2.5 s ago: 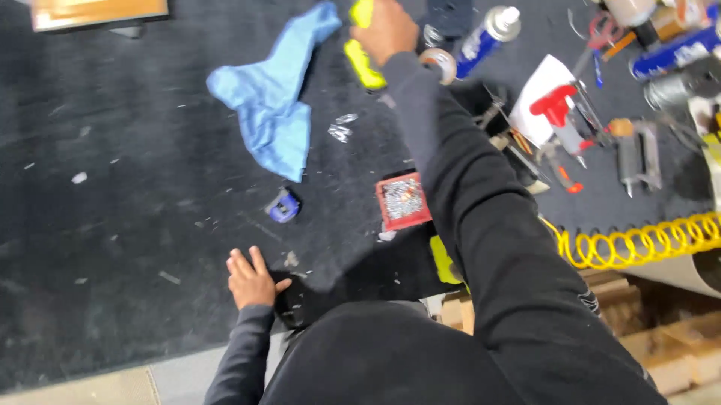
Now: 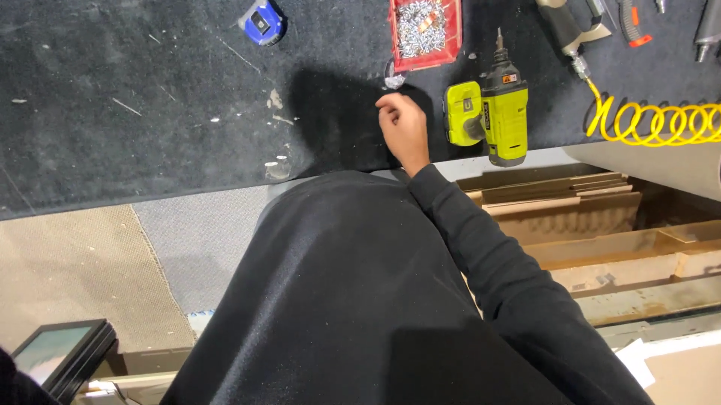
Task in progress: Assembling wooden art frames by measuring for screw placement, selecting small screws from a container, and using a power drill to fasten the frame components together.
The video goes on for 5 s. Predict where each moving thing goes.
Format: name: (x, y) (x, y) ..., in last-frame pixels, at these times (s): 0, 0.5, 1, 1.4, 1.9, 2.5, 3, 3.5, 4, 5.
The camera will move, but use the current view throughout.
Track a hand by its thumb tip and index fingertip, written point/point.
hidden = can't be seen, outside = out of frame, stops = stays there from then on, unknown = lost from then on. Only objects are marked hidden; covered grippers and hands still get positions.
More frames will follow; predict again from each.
red plastic bin of screws: (426, 32) (422, 29) (415, 22) (416, 27) (403, 40) (369, 52) (357, 67) stops
right hand: (385, 110)/(378, 103) (395, 75)/(403, 58) (404, 52)/(399, 36) (415, 54)/(427, 27) (415, 67)/(420, 36) (388, 76)/(390, 48) (382, 83)/(374, 62) (357, 58)/(361, 54) (367, 66)/(361, 61) (372, 84)/(371, 79)

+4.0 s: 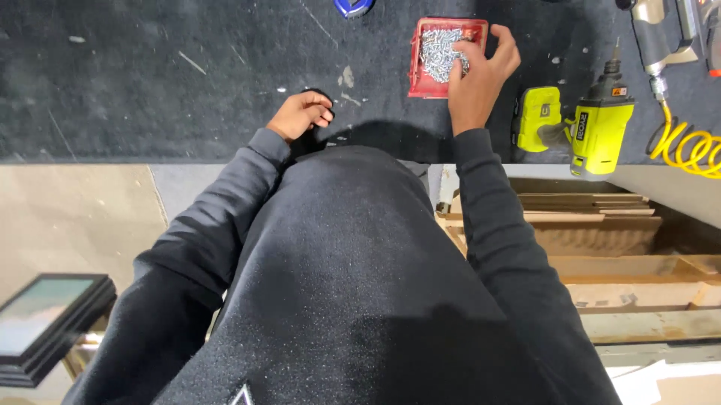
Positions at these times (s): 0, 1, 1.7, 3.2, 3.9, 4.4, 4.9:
right hand: (459, 54)/(457, 48) (457, 73)/(460, 68) (436, 75)/(441, 70) (434, 73)/(442, 67) (432, 62)/(431, 62) (448, 60)/(438, 51) (446, 58)/(443, 29)

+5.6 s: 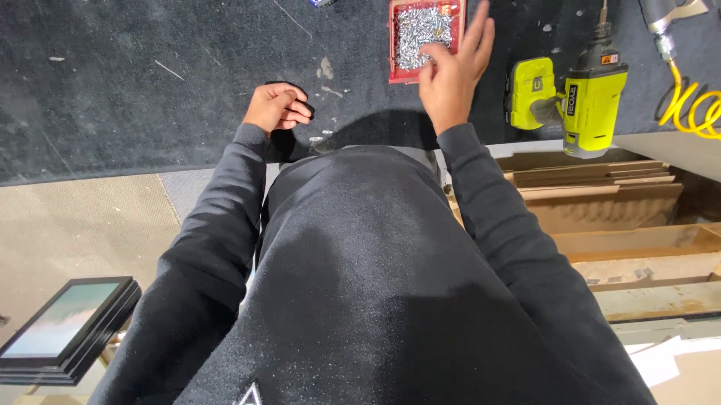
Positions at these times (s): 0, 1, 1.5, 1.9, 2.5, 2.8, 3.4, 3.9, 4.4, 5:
handful of small screws: hidden hidden (397, 72) (356, 71) (317, 71) (316, 68) (331, 86) (341, 94) (320, 97) (316, 93)
left hand: (294, 94)/(306, 100) (294, 92)/(307, 100) (388, 82)/(392, 72) (330, 65)/(331, 67) (310, 61)/(318, 67) (308, 58)/(315, 63) (324, 54)/(333, 54) (353, 55)/(357, 84) (327, 89)/(336, 80) (322, 87)/(328, 80)
right hand: (436, 57)/(423, 52) (426, 27)/(426, 38) (400, 68)/(396, 68) (446, 51)/(440, 40) (420, 42)/(426, 40) (414, 39)/(425, 49) (416, 40)/(417, 33) (389, 49)/(380, 49) (415, 42)/(417, 42) (404, 40)/(416, 43)

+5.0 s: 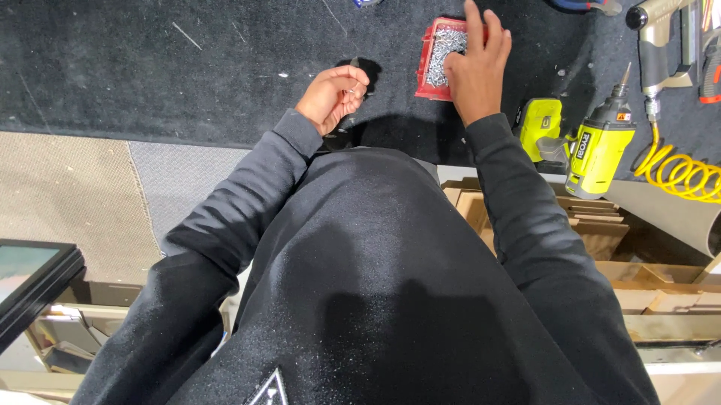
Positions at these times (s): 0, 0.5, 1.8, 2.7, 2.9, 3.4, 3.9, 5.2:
handful of small screws: (350, 93) (360, 90) (337, 106) (338, 106) (338, 107) (337, 106) (337, 107) (342, 103)
left hand: (356, 88)/(365, 82) (369, 78)/(376, 80) (353, 99)/(365, 87) (354, 98)/(367, 87) (357, 94)/(366, 87) (356, 92)/(365, 86) stops
right hand: (439, 57)/(451, 63) (463, 67)/(463, 67) (472, 78)/(472, 78) (468, 75)/(474, 75) (461, 75)/(466, 72) (456, 70)/(460, 74) (468, 74)/(471, 74) (481, 64)/(479, 60)

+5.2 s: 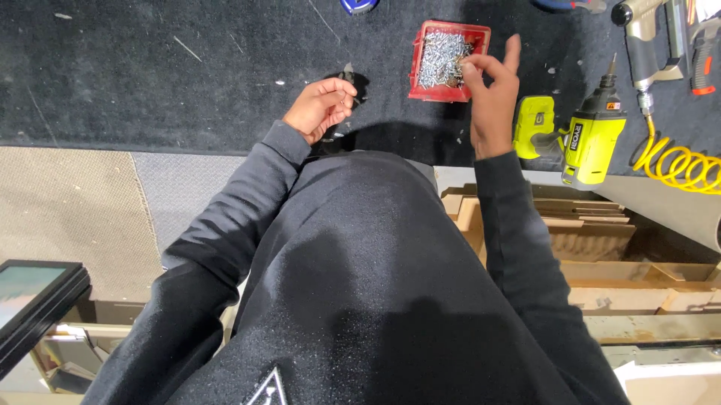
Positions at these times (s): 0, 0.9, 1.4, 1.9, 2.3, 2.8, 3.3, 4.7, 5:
handful of small screws: (335, 109) (354, 119) (341, 115) (338, 112) stops
left hand: (348, 94)/(355, 93) (377, 105)/(367, 108) (348, 111)/(357, 107) (342, 109)/(353, 101) (342, 111)/(351, 101) (345, 112)/(354, 103) (343, 112)/(351, 102) stops
right hand: (466, 66)/(464, 62) (428, 101)/(429, 93) (462, 81)/(461, 82) (437, 77)/(449, 55) (443, 80)/(444, 72) (446, 78)/(441, 75) (451, 68)/(453, 63) (426, 70)/(444, 57) (428, 69)/(444, 67)

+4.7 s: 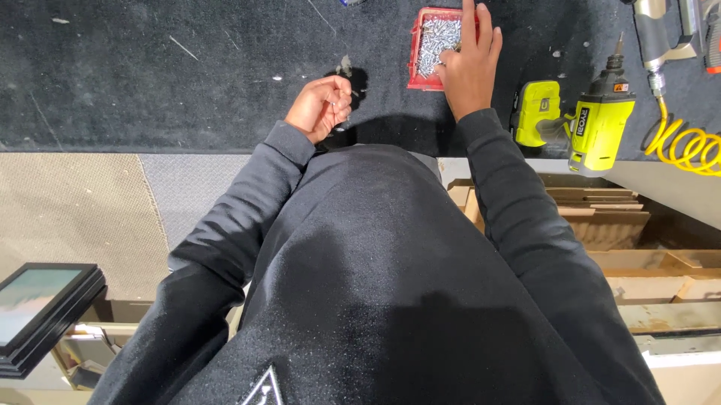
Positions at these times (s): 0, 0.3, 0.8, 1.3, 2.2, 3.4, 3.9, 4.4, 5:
red plastic bin of screws: (446, 48) (446, 48) (446, 48) (446, 48) (448, 46) outside hidden hidden hidden
left hand: (340, 104)/(347, 94) (338, 103)/(346, 94) (371, 77)/(379, 84) (410, 87)/(413, 75) (335, 61)/(343, 73) unknown
right hand: (426, 58)/(445, 45) (428, 58)/(445, 55) (455, 69)/(453, 73) (405, 78)/(411, 81) (473, 54)/(468, 69) outside outside outside (477, 72)/(485, 38)

